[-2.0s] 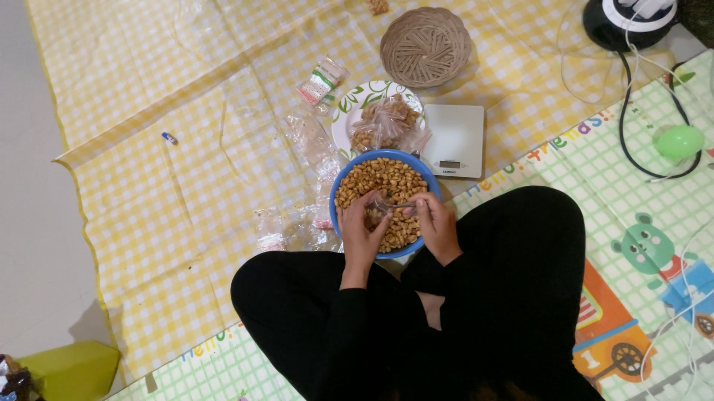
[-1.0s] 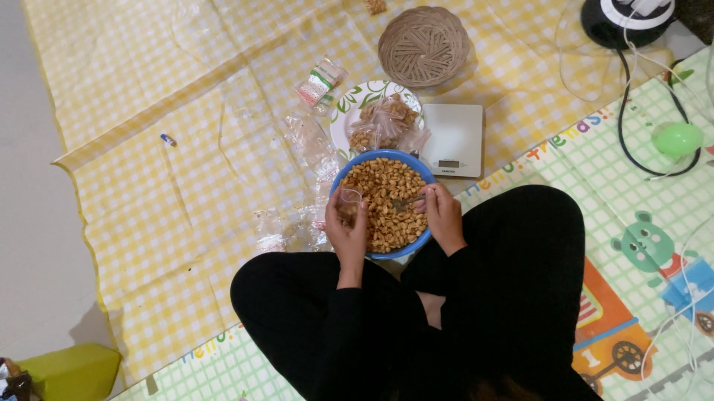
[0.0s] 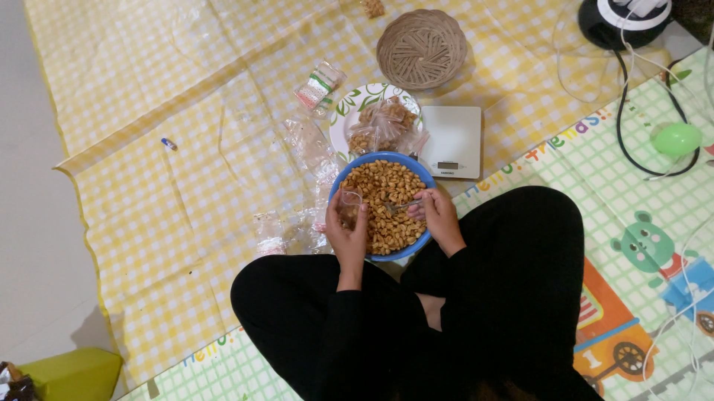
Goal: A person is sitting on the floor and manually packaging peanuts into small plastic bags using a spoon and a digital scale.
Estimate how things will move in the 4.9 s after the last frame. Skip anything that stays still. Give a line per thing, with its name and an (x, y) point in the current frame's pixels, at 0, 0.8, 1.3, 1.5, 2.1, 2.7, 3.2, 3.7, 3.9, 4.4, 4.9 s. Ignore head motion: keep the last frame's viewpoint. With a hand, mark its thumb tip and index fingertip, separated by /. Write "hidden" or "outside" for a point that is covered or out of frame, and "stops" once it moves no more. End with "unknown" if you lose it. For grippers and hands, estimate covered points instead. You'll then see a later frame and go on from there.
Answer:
small clear plastic bag: (348, 209) (351, 210) (368, 212) (370, 212) (368, 210) (347, 207) (356, 208) (374, 208) (385, 200) (391, 198) (396, 199)
left hand: (367, 206)/(341, 191) (370, 206)/(343, 191) (384, 214)/(363, 192) (385, 213)/(365, 193) (382, 211)/(361, 190) (319, 208)/(330, 188) (346, 203)/(353, 188) (370, 209)/(381, 195) (384, 217)/(380, 203) (390, 215)/(384, 200) (403, 220)/(392, 204)
right hand: (428, 194)/(417, 197) (434, 189)/(422, 191) (443, 186)/(431, 188) (432, 191)/(420, 194) (420, 198)/(406, 198) (426, 206)/(421, 201) (423, 204)/(428, 203) (390, 222)/(387, 218) (401, 211)/(395, 208) (396, 213)/(393, 201) (394, 211)/(395, 204)

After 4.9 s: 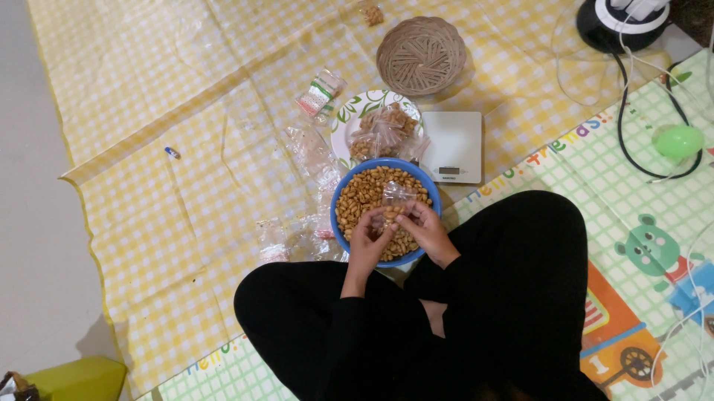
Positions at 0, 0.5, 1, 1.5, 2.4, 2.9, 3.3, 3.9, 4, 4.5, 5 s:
small clear plastic bag: (395, 205) (397, 206) (397, 208) (398, 209) (395, 213) (404, 206) (421, 187) (384, 108) (382, 120) (381, 117) (388, 125)
left hand: (402, 226)/(392, 209) (400, 227)/(391, 207) (396, 231)/(387, 207) (391, 223)/(389, 214) (402, 229)/(397, 217) (385, 216)/(382, 204) (339, 211)/(340, 203) stops
right hand: (394, 217)/(394, 210) (399, 213)/(396, 209) (405, 209)/(399, 210) (402, 213)/(398, 206) (403, 212)/(401, 206) (414, 204)/(411, 205) (430, 178)/(431, 178) (388, 99)/(392, 96) (393, 117)/(399, 112) (395, 102)/(397, 105) (400, 124)/(400, 129)

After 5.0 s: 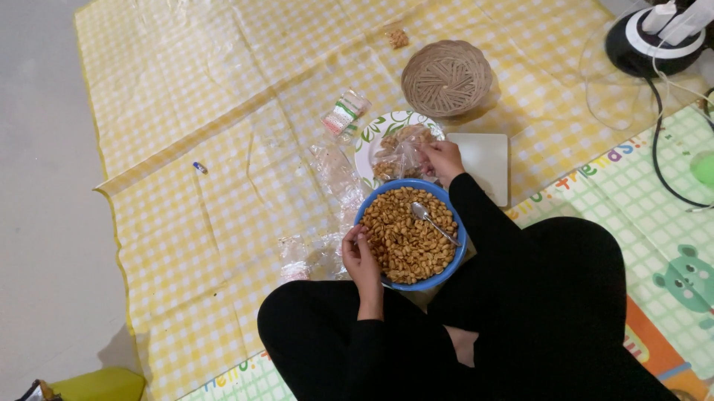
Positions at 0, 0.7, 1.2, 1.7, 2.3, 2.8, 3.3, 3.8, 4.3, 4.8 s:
small clear plastic bag: hidden hidden hidden (341, 232) (397, 237) (401, 232) (411, 231) (411, 221) (406, 232) (406, 232)
left hand: (361, 234)/(360, 225) (325, 220)/(316, 212) (347, 229)/(337, 225) (342, 229)/(339, 227) (379, 234)/(382, 217) (383, 235)/(377, 221) (414, 247)/(412, 244) (401, 236)/(403, 231) (395, 233)/(391, 228) (386, 230)/(390, 231)
right hand: (424, 144)/(423, 149) (453, 208)/(450, 208) (457, 235)/(458, 229) (452, 234)/(453, 230) (417, 247)/(413, 223) (420, 239)/(417, 237) (417, 244)/(418, 240) (423, 234)/(426, 229) (421, 237)/(424, 233) (423, 233)/(426, 225)

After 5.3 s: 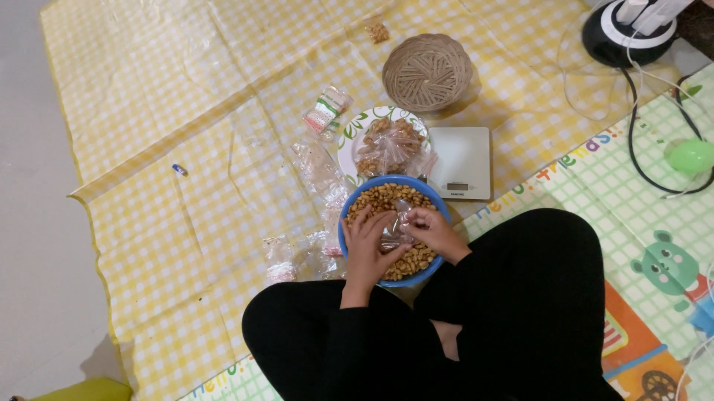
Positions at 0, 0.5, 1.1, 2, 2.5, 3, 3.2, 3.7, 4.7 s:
metal spoon: (406, 209) (406, 209) (418, 218) (436, 200) (428, 212) (418, 211) (420, 208) (424, 203) (422, 200)
small clear plastic bag: (394, 228) (399, 232) (347, 222) (349, 222) (351, 222) (358, 222) (363, 222) (378, 225) (361, 220)
left hand: (412, 246)/(396, 215) (416, 251)/(401, 216) (357, 214)/(339, 202) (362, 212)/(347, 202) (365, 213)/(348, 203) (377, 216)/(358, 203) (381, 222)/(362, 206) (396, 228)/(380, 207) (376, 219)/(359, 204)
right hand: (404, 229)/(404, 219) (399, 234)/(399, 229) (429, 232)/(441, 224) (454, 187)/(447, 188) (435, 198)/(430, 203) (438, 196)/(429, 199) (441, 194)/(432, 196) (444, 190)/(437, 192) (448, 186)/(439, 190)

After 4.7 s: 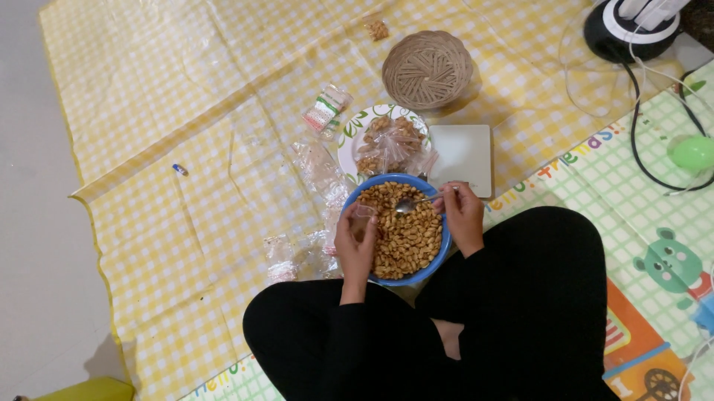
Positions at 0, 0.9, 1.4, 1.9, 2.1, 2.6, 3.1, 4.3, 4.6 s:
metal spoon: (422, 200) (409, 213) (404, 216) (404, 217) (401, 218) (405, 213) (420, 199) (422, 197) (419, 211)
left hand: (376, 219)/(358, 204) (368, 216)/(352, 203) (369, 217)/(355, 204) (371, 217)/(356, 204) (372, 217)/(357, 203) (374, 220)/(357, 206) (391, 227)/(372, 208) (360, 214)/(364, 201) (331, 213)/(361, 201)
right hand: (448, 186)/(439, 190) (423, 203)/(416, 208) (414, 207)/(407, 212) (419, 204)/(410, 211) (415, 208)/(406, 212) (428, 200)/(417, 201) (448, 187)/(439, 191) (455, 186)/(443, 190) (433, 209)/(427, 206)

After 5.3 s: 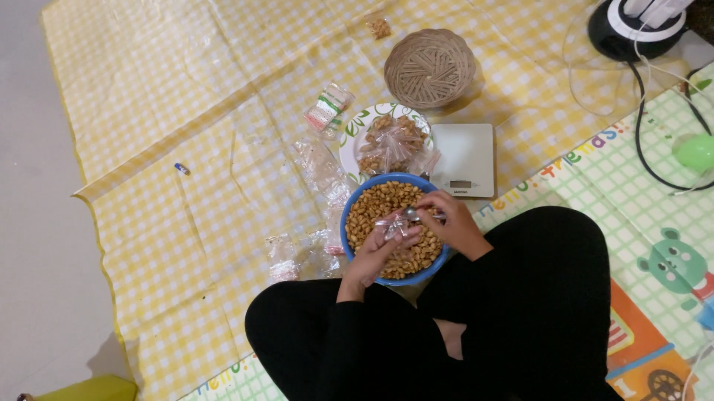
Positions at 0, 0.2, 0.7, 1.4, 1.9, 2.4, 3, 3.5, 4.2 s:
small clear plastic bag: (394, 229) (399, 235) (420, 183) (394, 148) hidden hidden hidden hidden hidden
small clear plastic bag: hidden hidden hidden hidden hidden hidden hidden (332, 230) (391, 220)
left hand: (398, 235)/(400, 212) (409, 245)/(402, 215) (371, 221)/(371, 209) (339, 223)/(339, 215) (327, 229)/(315, 220) (342, 237)/(330, 231) (340, 234)/(337, 233) (325, 230)/(323, 222) (389, 230)/(388, 230)
right hand: (418, 212)/(417, 206) (405, 235)/(402, 229) (427, 188)/(429, 181) (404, 147)/(399, 141) (441, 183)/(438, 181) (461, 214)/(456, 209) (455, 211)/(451, 205) (453, 213)/(449, 206) (409, 235)/(404, 230)

